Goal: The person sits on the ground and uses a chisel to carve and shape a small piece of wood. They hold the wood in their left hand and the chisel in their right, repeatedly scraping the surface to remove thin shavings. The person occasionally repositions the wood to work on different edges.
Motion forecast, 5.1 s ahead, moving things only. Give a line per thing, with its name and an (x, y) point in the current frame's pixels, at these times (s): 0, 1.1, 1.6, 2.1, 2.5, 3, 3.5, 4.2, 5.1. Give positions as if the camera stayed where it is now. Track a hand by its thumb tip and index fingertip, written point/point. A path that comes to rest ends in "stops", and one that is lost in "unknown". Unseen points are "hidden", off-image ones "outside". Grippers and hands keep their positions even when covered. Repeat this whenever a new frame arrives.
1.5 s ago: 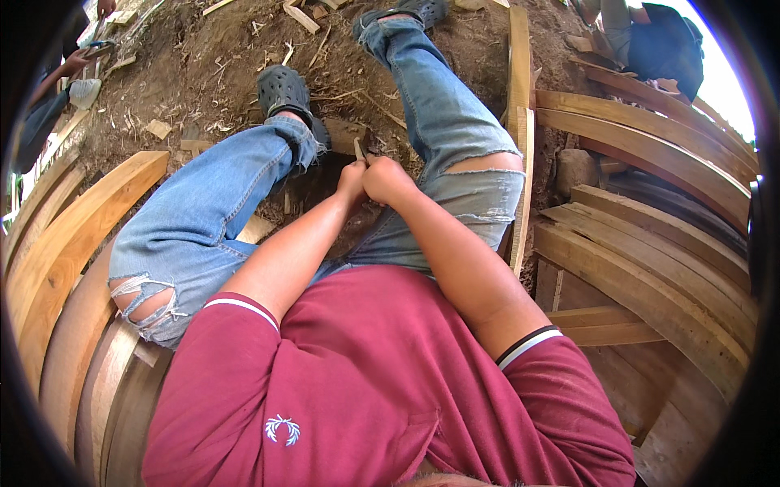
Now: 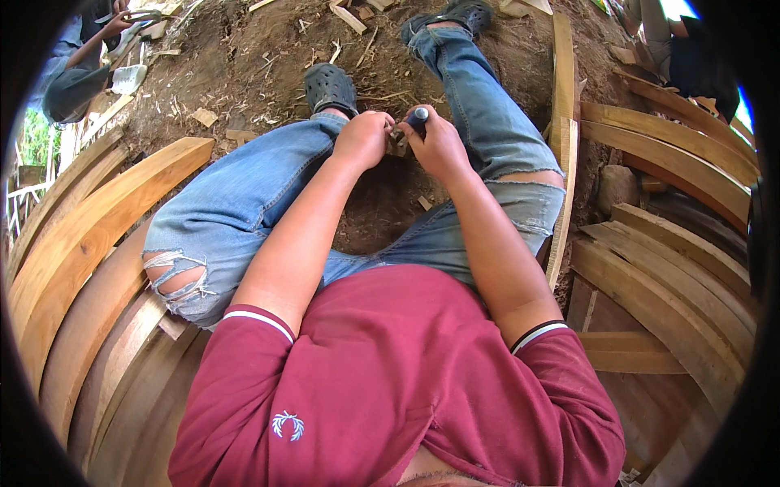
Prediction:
blue-handled chisel: (417, 119) (413, 119) (413, 115) (417, 104) (415, 100) stops
small wooden stick: (392, 129) (388, 129) (383, 130) (381, 130) (379, 129) (381, 130) (379, 128) stops
right hand: (401, 125)/(417, 121) (404, 123)/(413, 117) (405, 118)/(418, 113) (405, 106)/(420, 102) (400, 103)/(413, 97) stops

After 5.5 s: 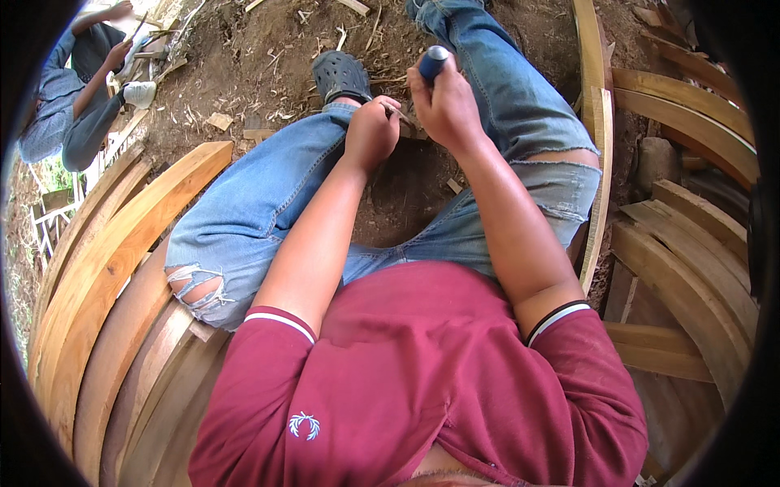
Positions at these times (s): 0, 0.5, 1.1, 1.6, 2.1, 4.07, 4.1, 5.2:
blue-handled chisel: (430, 68) (415, 81) (438, 67) (417, 80) (429, 68) (417, 76) (419, 75) (414, 84)

